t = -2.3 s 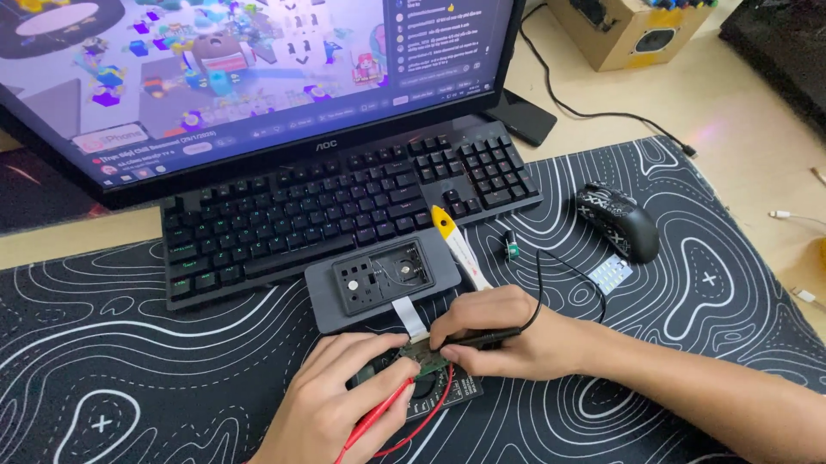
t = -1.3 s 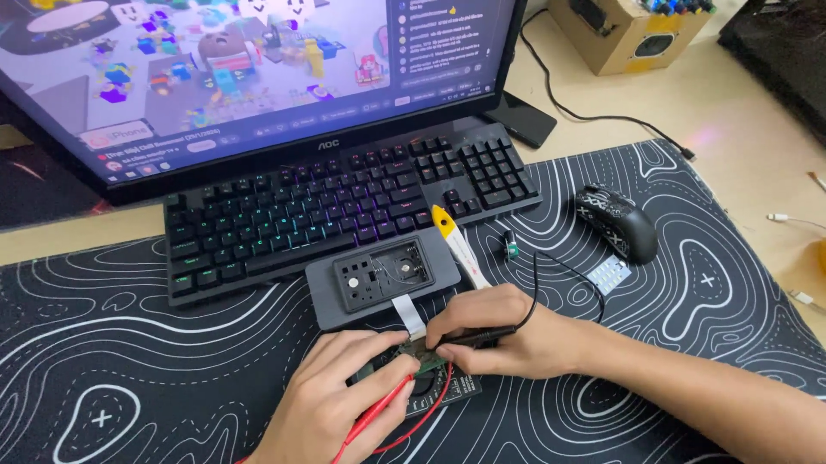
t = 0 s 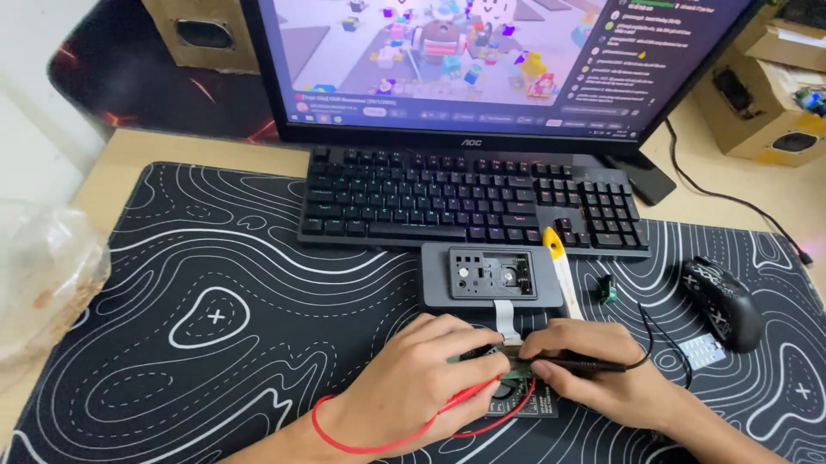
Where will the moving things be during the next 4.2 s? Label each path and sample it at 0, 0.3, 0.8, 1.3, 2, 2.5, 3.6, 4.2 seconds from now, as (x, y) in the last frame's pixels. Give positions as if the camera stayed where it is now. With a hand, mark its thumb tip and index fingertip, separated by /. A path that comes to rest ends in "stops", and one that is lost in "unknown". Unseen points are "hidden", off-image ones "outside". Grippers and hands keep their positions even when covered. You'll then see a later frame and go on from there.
red multimeter probe: (465, 393) (465, 397) (463, 410) (460, 407) (464, 405) (463, 397) (461, 399) (457, 382)

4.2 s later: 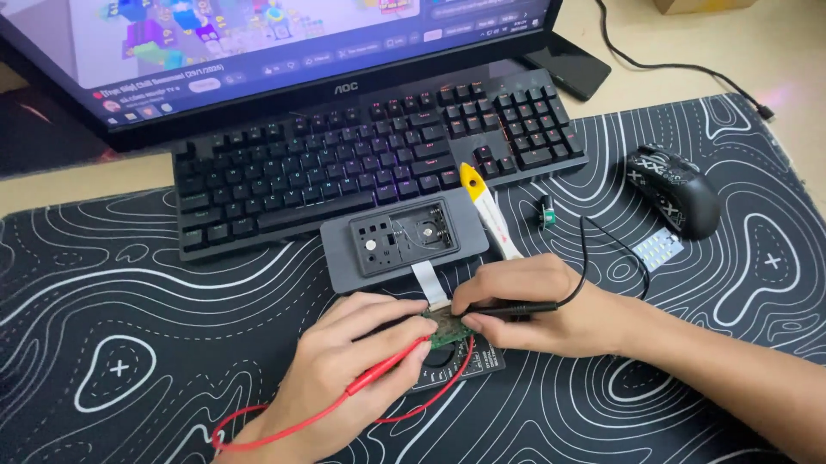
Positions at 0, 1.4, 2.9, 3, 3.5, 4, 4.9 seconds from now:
red multimeter probe: (383, 366) (395, 381) stops
left hand: (425, 345)/(432, 329) (431, 349)/(437, 338) stops

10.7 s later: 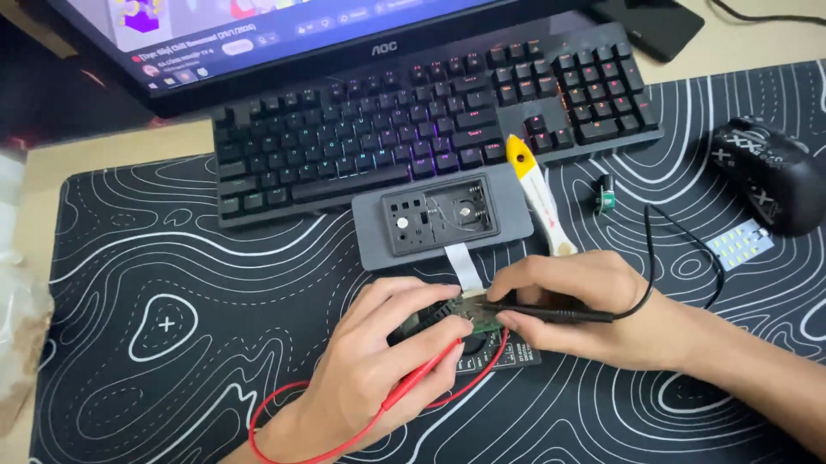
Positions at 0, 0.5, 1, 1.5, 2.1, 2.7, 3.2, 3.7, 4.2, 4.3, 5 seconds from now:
red multimeter probe: (417, 375) (418, 375) (415, 376) (419, 375) (406, 377) (392, 395) (391, 380) (375, 380) (384, 378) (388, 379) (391, 381)
left hand: (454, 336)/(462, 329) (457, 339)/(464, 327) (453, 337)/(458, 332) (454, 334)/(462, 330) (442, 333)/(450, 334) (441, 345)/(453, 338) (440, 353)/(452, 340) (433, 355)/(454, 340) (436, 353)/(450, 341) stops

